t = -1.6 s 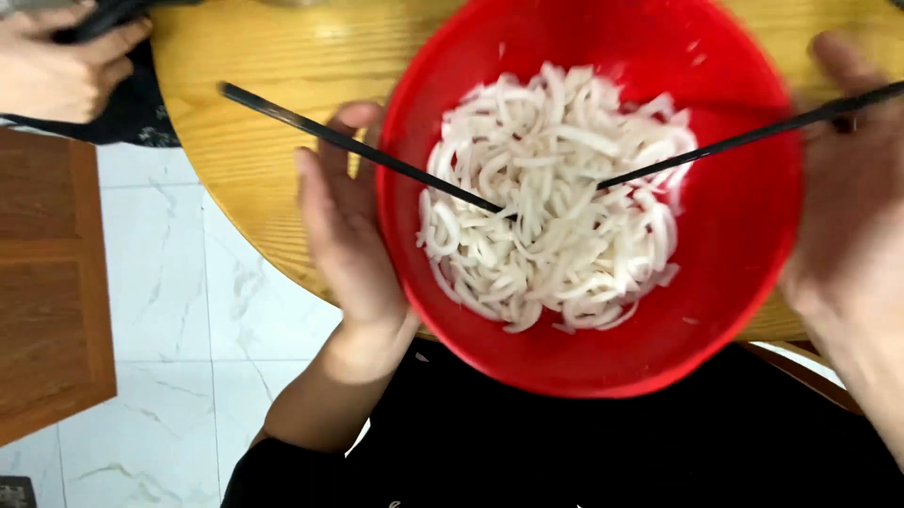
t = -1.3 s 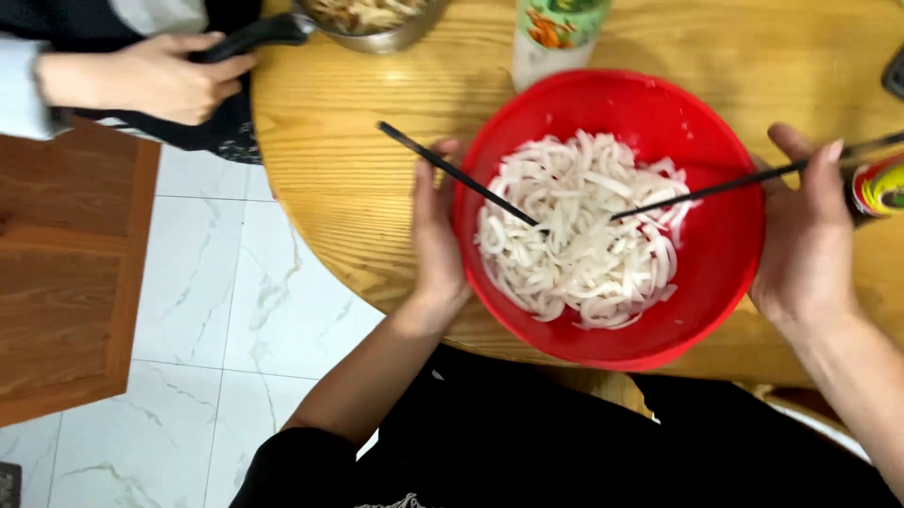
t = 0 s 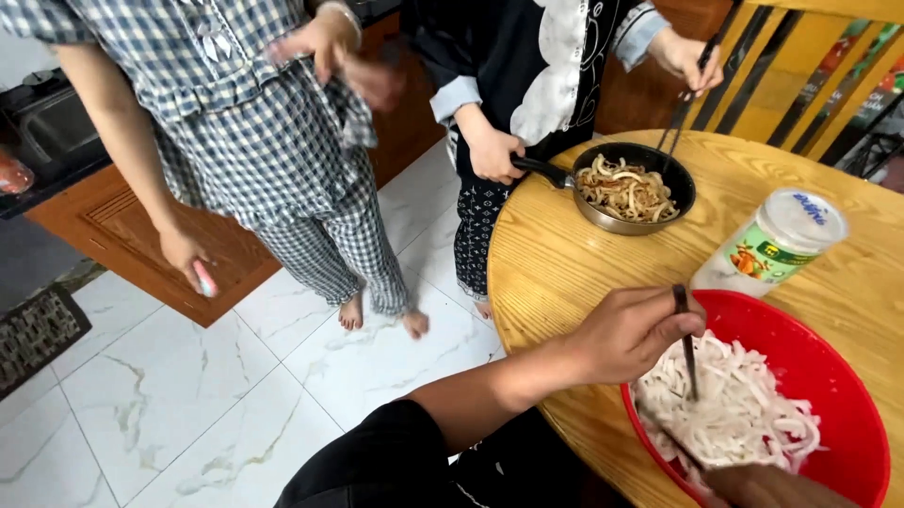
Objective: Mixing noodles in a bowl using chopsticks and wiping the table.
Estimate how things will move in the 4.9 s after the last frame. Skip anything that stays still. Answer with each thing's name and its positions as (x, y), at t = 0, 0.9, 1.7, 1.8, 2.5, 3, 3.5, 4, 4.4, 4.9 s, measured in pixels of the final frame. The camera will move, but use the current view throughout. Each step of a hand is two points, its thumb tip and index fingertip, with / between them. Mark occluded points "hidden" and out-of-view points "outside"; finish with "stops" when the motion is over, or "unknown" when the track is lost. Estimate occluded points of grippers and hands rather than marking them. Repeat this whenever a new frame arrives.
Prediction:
black chopstick: (686, 343) (695, 363) (690, 359) (692, 360) (654, 322) (633, 284) (669, 322) (654, 297) (619, 295) (664, 295)
black chopstick: (678, 444) (790, 475) (785, 464) (804, 432) outside outside (808, 478) outside outside outside
white noodles: (720, 409) (741, 419) (748, 412) (753, 415) (756, 426) (789, 429) (756, 431) (777, 431) (746, 429) (764, 412)
left hand: (694, 317)/(700, 325) (713, 363)/(703, 356) (717, 359)/(715, 358) (711, 356)/(707, 361) (674, 308)/(667, 323) (637, 263)/(642, 278) (683, 304)/(690, 323) (660, 275)/(662, 292) (638, 279)/(633, 292) (662, 268)/(666, 284)
right hand: (803, 467)/(793, 451) (773, 474)/(772, 457) (769, 470)/(755, 449) (828, 456)/(782, 441) outside outside (799, 472)/(797, 478) outside outside outside

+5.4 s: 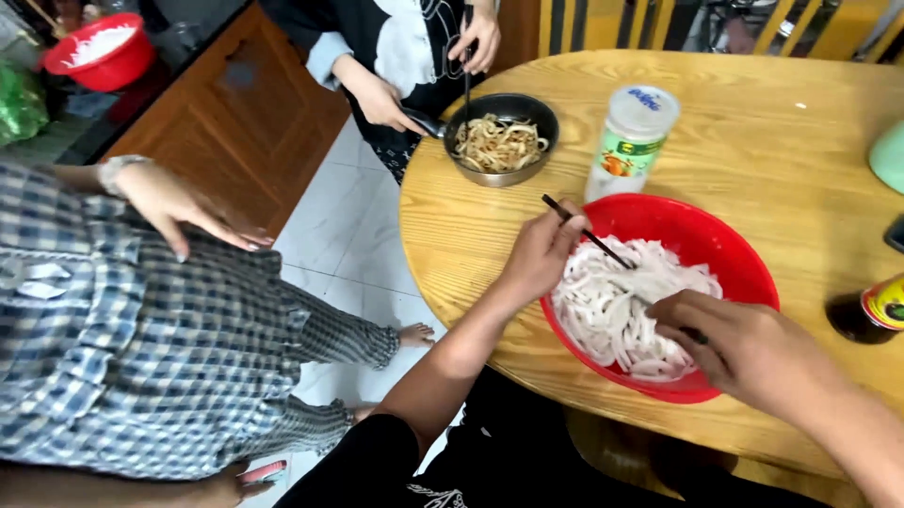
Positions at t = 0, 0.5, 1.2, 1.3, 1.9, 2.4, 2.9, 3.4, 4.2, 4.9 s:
black chopstick: (588, 233) (548, 233) (604, 257) (575, 247) (549, 244) (546, 243) (542, 254) (581, 246) (515, 239) (461, 229)
black chopstick: (670, 319) (811, 268) (643, 352) (671, 305) (747, 271) (657, 290) (704, 266) (724, 270) (760, 278) (836, 275)
white noodles: (631, 308) (654, 314) (622, 323) (618, 317) (621, 318) (606, 323) (608, 320) (600, 321) (608, 325) (607, 325)
left hand: (580, 213)/(583, 227) (530, 208)/(540, 217) (603, 244)/(600, 254) (569, 235)/(576, 246) (534, 223)/(546, 233) (543, 238)/(551, 248) (525, 235)/(539, 251) (573, 235)/(578, 248) (497, 209)/(508, 224) (438, 212)/(455, 220)
right hand: (667, 337)/(655, 323) outside (656, 355)/(625, 344) (669, 327)/(662, 313) (782, 234)/(759, 263) (647, 296)/(641, 295) (765, 230)/(736, 252) (614, 359)/(605, 351) (792, 243)/(760, 264) (841, 252)/(791, 279)

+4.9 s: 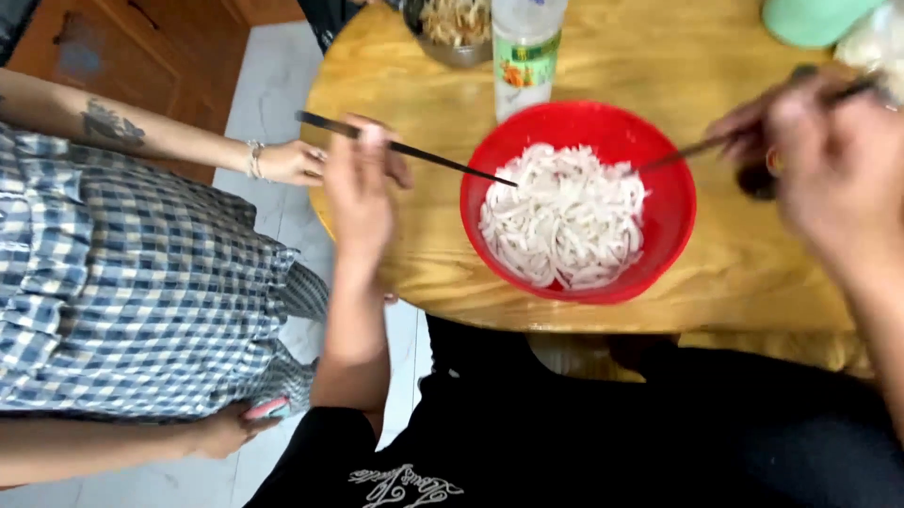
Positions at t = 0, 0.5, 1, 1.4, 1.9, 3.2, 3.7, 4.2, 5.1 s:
black chopstick: (407, 150) (471, 160) (517, 145) (386, 158) (474, 169) (400, 142) (423, 92) (410, 142) (316, 85)
black chopstick: (749, 128) (647, 149) (571, 251) (736, 159) (639, 190) (605, 78) (511, 135) (572, 83) outside
white noodles: (562, 216) (560, 215) (558, 212) (560, 212) (562, 215) (527, 167) (496, 126) (517, 155) (513, 67)
left hand: (380, 133)/(399, 142) (453, 140)/(464, 157) (514, 124)/(511, 144) (364, 145)/(382, 159) (459, 144)/(471, 156) (366, 122)/(389, 140) (413, 85)/(417, 106) (383, 128)/(397, 150) (281, 67)/(306, 91)
right hand: (752, 104)/(713, 142) (680, 112)/(652, 146) (596, 294)/(564, 277) (763, 150)/(746, 168) (662, 176)/(648, 179) (632, 37)/(624, 69) (540, 155)/(536, 152) (598, 40)/(585, 76) outside

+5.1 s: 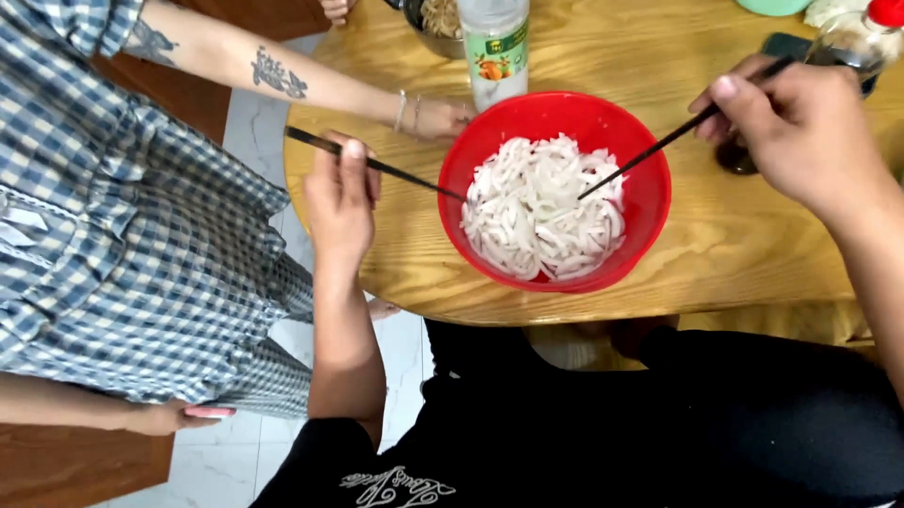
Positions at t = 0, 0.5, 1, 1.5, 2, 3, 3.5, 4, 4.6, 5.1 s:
black chopstick: (376, 165) (413, 173) (486, 196) (458, 223) (510, 208) (501, 254) (453, 250) (484, 250) (463, 230) (524, 272)
black chopstick: (685, 128) (660, 210) (561, 262) (642, 245) (536, 379) (655, 410) (759, 375) (657, 412) (779, 334) (623, 396)
white noodles: (544, 207) (539, 246) (532, 256) (546, 273) (538, 284) (568, 331) (571, 332) (563, 328) (576, 325) (569, 326)
left hand: (352, 145)/(366, 166) (381, 158)/(395, 170) (488, 194)/(491, 203) (442, 200)/(441, 211) (508, 190)/(505, 207) (501, 249)/(503, 264) (461, 246)/(459, 265) (493, 245)/(483, 267) (473, 227)/(465, 248) (521, 265)/(517, 270)
right hand: (707, 92)/(696, 125) (673, 180)/(665, 212) (588, 288)/(585, 283) (692, 204)/(664, 234) (527, 416)/(549, 405) (687, 398)/(686, 411) (818, 376)/(800, 393) (713, 425)/(711, 440) (831, 306)/(788, 328) (616, 403)/(613, 391)

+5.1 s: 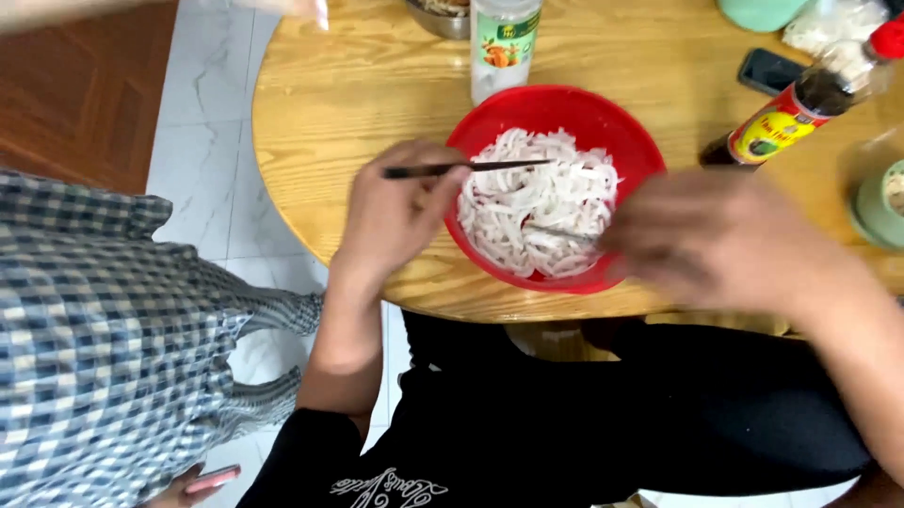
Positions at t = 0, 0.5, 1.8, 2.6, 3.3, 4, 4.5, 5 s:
black chopstick: (468, 167) (396, 166) (428, 178) (456, 185) (439, 169) (412, 177) (494, 173) (411, 166)
black chopstick: (614, 246) (678, 149) (671, 121) (622, 243) (592, 187) (657, 159) (581, 185) (707, 147)
white noodles: (537, 202) (543, 210) (542, 222) (538, 216) (536, 211) (542, 212) (551, 219) (559, 206)
left hand: (463, 160)/(459, 168) (407, 167)/(428, 163) (425, 169)/(432, 178) (456, 178)/(463, 186) (442, 163)/(449, 174) (414, 163)/(415, 187) (503, 172)/(506, 185) (406, 153)/(413, 176)
right hand: (612, 255)/(602, 245) (689, 157)/(670, 184) (696, 114)/(681, 113) (611, 248)/(597, 244) (586, 191)/(579, 194) (658, 132)/(683, 164) (593, 167)/(578, 182) (715, 119)/(703, 163)

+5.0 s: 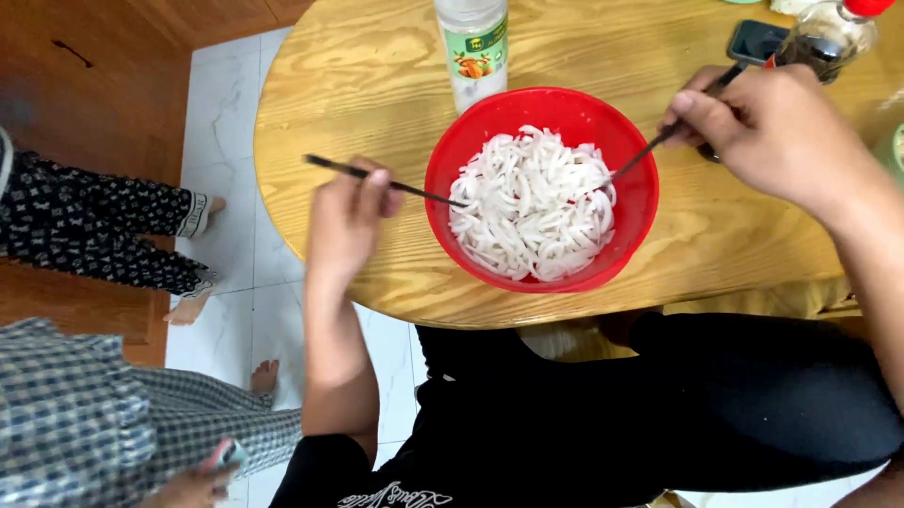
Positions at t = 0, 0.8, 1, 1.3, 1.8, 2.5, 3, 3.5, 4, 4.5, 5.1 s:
black chopstick: (387, 182) (402, 184) (448, 190) (480, 181) (369, 189) (432, 183) (387, 169) (443, 210) (417, 195) (385, 191) (400, 202)
black chopstick: (672, 127) (674, 134) (617, 147) (557, 177) (646, 129) (563, 128) (600, 205) (626, 109) (685, 125) (622, 164) (575, 211)
left hand: (381, 170)/(391, 191) (400, 173)/(409, 200) (443, 176)/(447, 194) (482, 173)/(484, 186) (367, 178)/(381, 203) (428, 176)/(437, 182) (386, 167)/(398, 177) (438, 205)/(452, 214) (415, 189)/(427, 209) (368, 181)/(386, 206) (377, 192)/(398, 198)
right hand: (675, 99)/(672, 144) (677, 116)/(670, 152) (624, 124)/(615, 148) (559, 168)/(541, 179) (654, 112)/(643, 139) (564, 137)/(558, 137) (606, 207)/(588, 218) (639, 115)/(622, 110) (690, 126)/(664, 141) (647, 170)/(623, 178) (582, 232)/(557, 227)

